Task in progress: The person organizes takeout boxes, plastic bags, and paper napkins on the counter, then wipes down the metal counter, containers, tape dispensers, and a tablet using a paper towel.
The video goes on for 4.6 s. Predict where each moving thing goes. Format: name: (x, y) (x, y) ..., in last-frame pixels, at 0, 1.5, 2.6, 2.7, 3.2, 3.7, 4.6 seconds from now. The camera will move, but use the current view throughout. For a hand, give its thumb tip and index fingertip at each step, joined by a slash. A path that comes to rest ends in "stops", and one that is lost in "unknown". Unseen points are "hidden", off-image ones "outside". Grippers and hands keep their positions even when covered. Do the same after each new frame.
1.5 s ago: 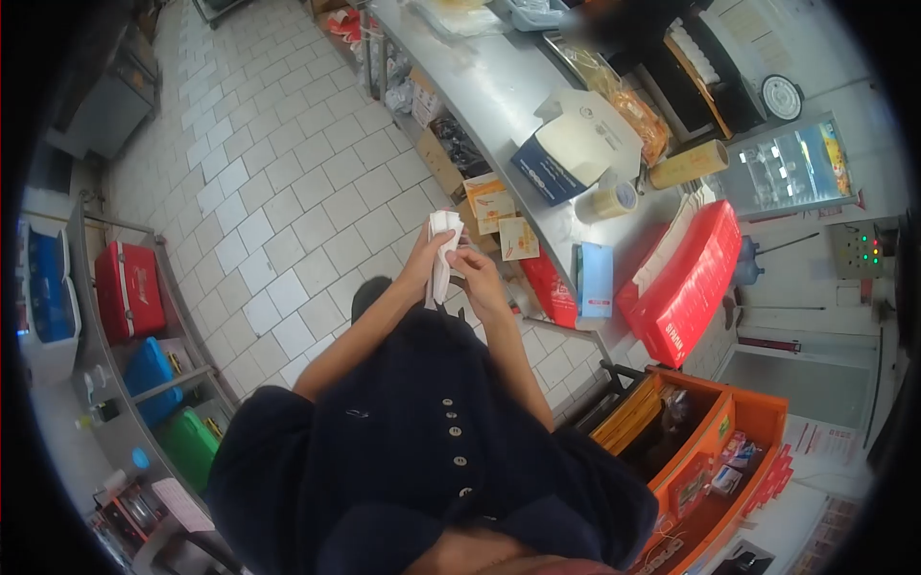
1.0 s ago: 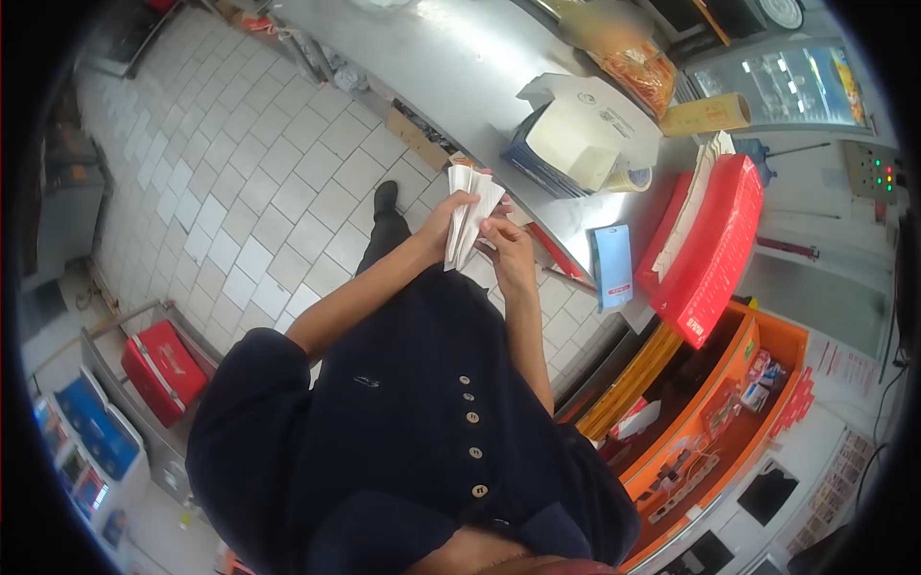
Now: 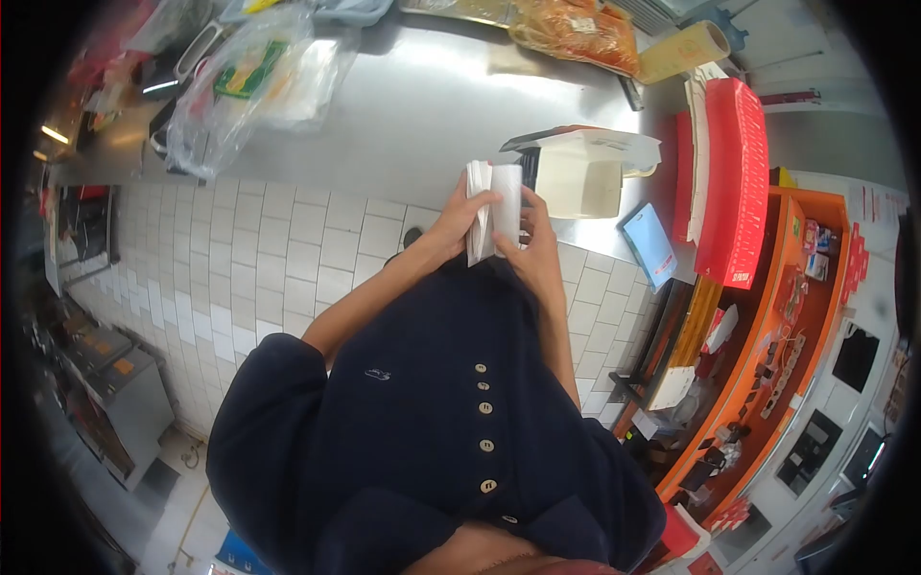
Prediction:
stack of white paper napkins: (479, 210) (399, 309) (421, 355) (423, 356) (364, 378) (330, 396) (342, 390)
single white paper napkin: (507, 203) (636, 173) (657, 116) (651, 128) (499, 197) (400, 215) (395, 254)
stack of blue and white takeout boxes: (577, 170) (394, 212) (374, 279) (372, 283) (313, 309) (268, 350) (269, 345)
roll of beige tape: hidden (646, 160) (668, 174) stops
left hand: (496, 189)/(492, 169) (383, 268)/(379, 265) (395, 329)/(388, 328) (395, 332)/(388, 331) (338, 355)/(332, 352) (302, 380)/(300, 377) (307, 378)/(309, 374)
right hand: (498, 233)/(520, 194) (647, 180)/(645, 177) (647, 118)/(649, 103) (641, 134)/(646, 116) (511, 216)/(503, 195) (411, 226)/(389, 214) (426, 243)/(404, 243)

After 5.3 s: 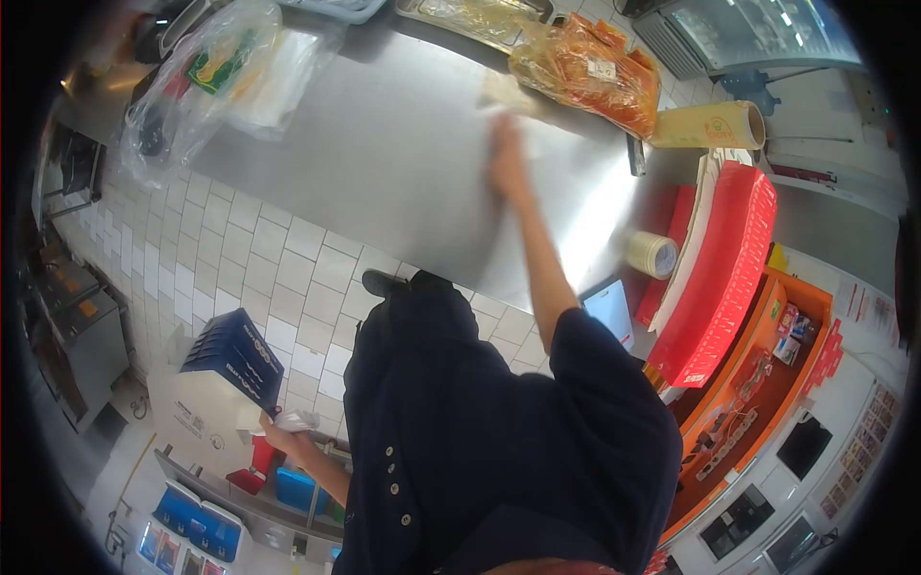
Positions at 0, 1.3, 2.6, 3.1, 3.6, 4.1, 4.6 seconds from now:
stack of white paper napkins: (295, 421) (297, 432) (326, 442) (294, 391) (384, 287) (521, 224) (500, 211)
single white paper napkin: (502, 125) (413, 131) (277, 243) (403, 225) (643, 266) (632, 249) (630, 265)
stack of blue and white takeout boxes: (223, 381) (224, 410) (254, 426) (251, 322) (452, 223) (593, 180) (617, 177)
roll of beige tape: (652, 254) (652, 254) (652, 254) (652, 254) (654, 251) (650, 235) (654, 234)
left hand: (261, 409)/(266, 404) (264, 427)/(268, 423) (296, 442)/(294, 440) (262, 368)/(260, 364) (393, 248)/(395, 239) (539, 194)/(527, 189) (525, 176)/(516, 164)
right hand: (489, 158)/(487, 128) (426, 166)/(409, 135) (301, 244)/(280, 245) (439, 233)/(414, 212) (655, 281)/(659, 263) (646, 261)/(641, 244) (628, 278)/(634, 254)

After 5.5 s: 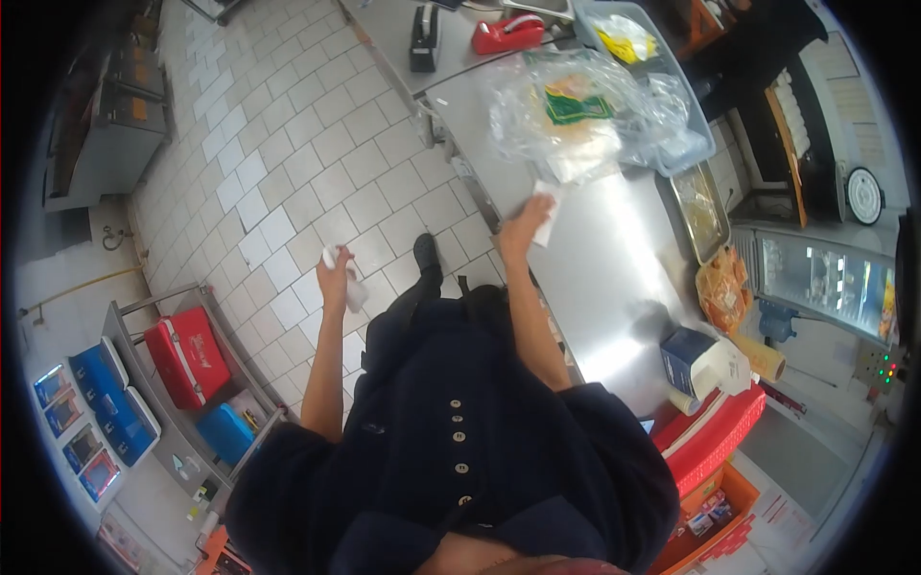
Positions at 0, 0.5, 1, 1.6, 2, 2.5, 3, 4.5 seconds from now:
stack of white paper napkins: (347, 280) (313, 328) (388, 134) (435, 105) (502, 52) (615, 101) (618, 103) (522, 17)
single white paper napkin: (544, 213) (422, 102) (439, 104) (480, 147) (477, 163) hidden hidden (497, 145)
clear plastic bag with green label: (561, 109) (561, 109) (561, 109) (561, 109) (561, 109) (569, 108) (565, 106) (645, 222)
red tape dispenser: (508, 36) (508, 36) (508, 36) (508, 36) (508, 36) (508, 36) (508, 36) (527, 33)
left hand: (345, 248)/(345, 248) (300, 299)/(302, 301) (400, 118)/(397, 116) (443, 101)/(438, 94) (524, 60)/(538, 49) (604, 103)/(610, 97) (608, 103)/(615, 96) (529, 22)/(525, 13)
right hand: (520, 219)/(541, 194) (432, 126)/(417, 101) (460, 114)/(445, 93) (485, 160)/(488, 144) (488, 164)/(484, 151) (500, 187)/(491, 173) (506, 192)/(494, 175) (501, 165)/(495, 137)

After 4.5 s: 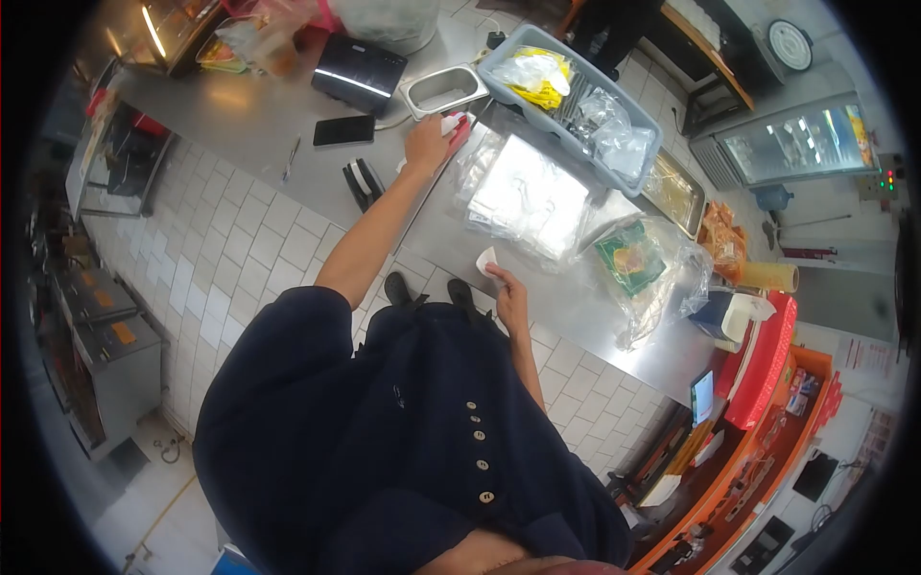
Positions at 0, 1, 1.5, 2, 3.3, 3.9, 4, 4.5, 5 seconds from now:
stack of white paper napkins: (445, 129) (428, 147) (407, 194) (380, 195) (432, 250) (324, 245) (313, 258) (359, 239) (500, 274)
red tape dispenser: (456, 138) (452, 144) (449, 146) (439, 144) stops
red plastic tape spool: (455, 131) (444, 129) (414, 154) (385, 154) (483, 243) (458, 121) (455, 123) hidden hidden
white empty tape ring: hidden (441, 123) (404, 150) (377, 151) (476, 222) (343, 191) (330, 201) (388, 185) (573, 262)
left hand: (456, 133)/(444, 122) (444, 145)/(439, 134) (417, 175)/(408, 173) (386, 175)/(380, 174) (453, 234)/(455, 234) (337, 222)/(338, 220) (326, 233)/(327, 231) (377, 218)/(378, 216) (509, 275)/(527, 265)
right hand: (507, 290)/(490, 269) (506, 263)/(504, 254) (454, 203)/(455, 178) (436, 176)/(431, 149) (502, 247)/(509, 227) (462, 125)/(452, 110) (461, 125)/(449, 114) (463, 135)/(448, 112) (570, 271)/(597, 243)

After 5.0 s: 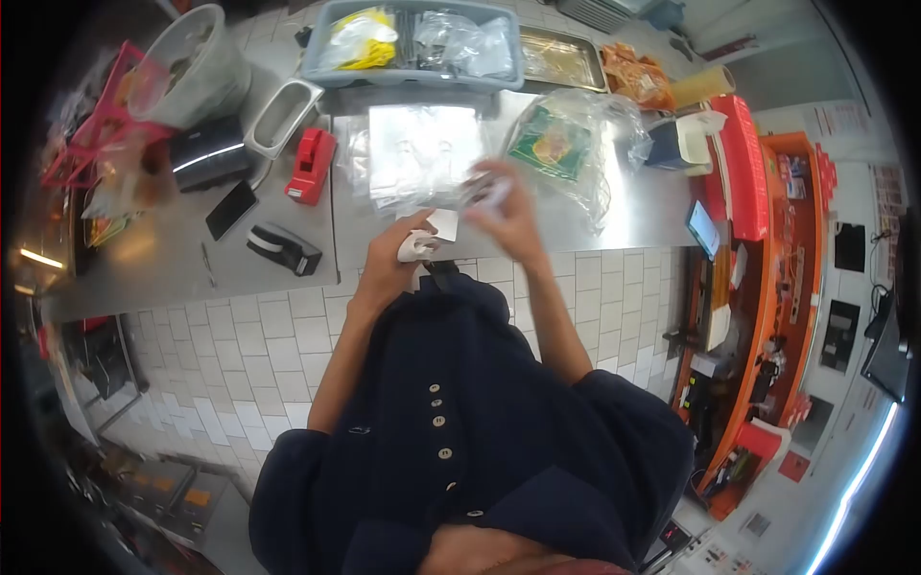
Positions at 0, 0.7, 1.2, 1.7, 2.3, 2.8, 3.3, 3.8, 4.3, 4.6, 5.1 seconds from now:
stack of white paper napkins: (416, 252) (320, 275) (282, 316) (293, 215) (317, 204) (342, 175) (289, 363) (301, 414) (294, 444) (309, 442) (300, 429)
single white paper napkin: (440, 224) (440, 224) (440, 224) (440, 224) (440, 224) (440, 224) (410, 224) (350, 251) (309, 153) (279, 353) (270, 199)
red tape dispenser: (311, 165) (311, 165) (311, 165) (311, 163) (324, 161) (349, 130) stops
black tape dispenser: (283, 249) (283, 249) (271, 253) (417, 173) (499, 121) stops
left hand: (425, 246)/(434, 227) (306, 257)/(311, 246) (264, 300)/(267, 300) (303, 205)/(280, 197) (329, 182)/(311, 179) (355, 159)/(328, 148) (274, 340)/(259, 348) (284, 399)/(278, 398) (280, 431)/(276, 431) (290, 430)/(288, 430) (283, 416)/(282, 417)
right hand: (477, 206)/(489, 162) (418, 210)/(415, 200) (288, 281)/(284, 234) (425, 207)/(446, 171) (489, 141)/(521, 123) (454, 148)/(459, 130) (416, 236)/(408, 221) (360, 269)/(349, 261) (311, 180)/(298, 169) (274, 341)/(276, 340) (270, 225)/(262, 217)

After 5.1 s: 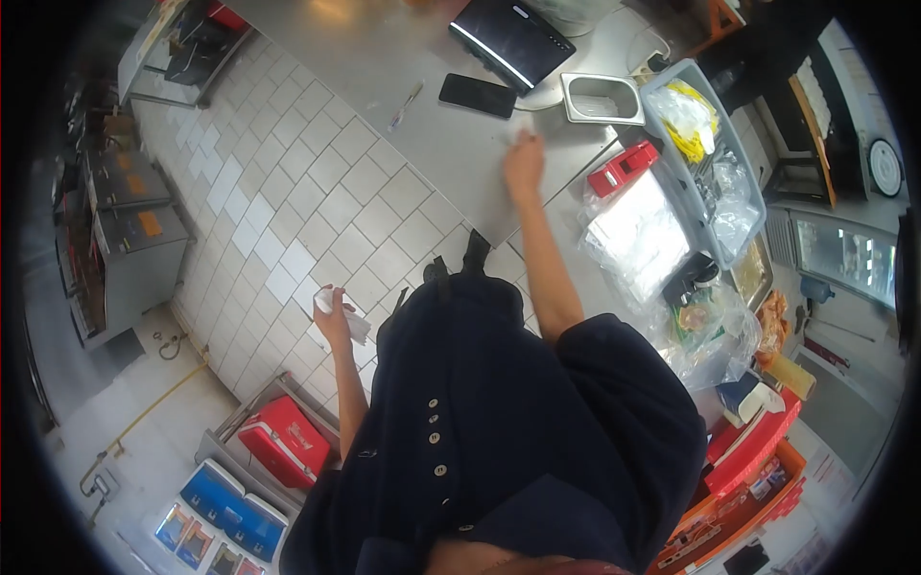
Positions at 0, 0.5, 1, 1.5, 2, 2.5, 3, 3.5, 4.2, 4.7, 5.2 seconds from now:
stack of white paper napkins: (340, 313) (351, 248) (453, 85) (467, 92) (515, 62) (680, 206) (643, 235) (554, 123) (322, 264) (247, 275) (255, 294)
single white paper napkin: (521, 132) (429, 205) (542, 193) (524, 201) (525, 206) (552, 274) (566, 301) (610, 210) (595, 117) (529, 126) (576, 85)
black smartphone: (478, 95) (478, 95) (496, 102) (483, 104) (540, 80) (676, 222) (641, 264) stops
small stainless steel pan: (602, 99) (602, 99) (602, 99) (602, 99) (602, 99) (602, 99) (602, 99) (606, 103) (334, 179) (242, 202) (247, 223)
left hand: (338, 289)/(331, 287) (366, 222)/(360, 222) (466, 107)/(488, 81) (476, 108)/(479, 83) (549, 77)/(545, 74) (692, 240)/(672, 211) (660, 259)/(650, 232) (577, 101)/(570, 102) (310, 222)/(313, 226) (232, 244)/(238, 247) (238, 264)/(242, 268)
right hand: (504, 151)/(504, 137) (449, 216)/(437, 207) (544, 203)/(546, 190) (524, 205)/(527, 197) (528, 215)/(531, 206) (551, 290)/(555, 283) (568, 317)/(572, 307) (623, 214)/(629, 205) (594, 129)/(600, 120) (512, 146)/(512, 124) (571, 94)/(569, 76)

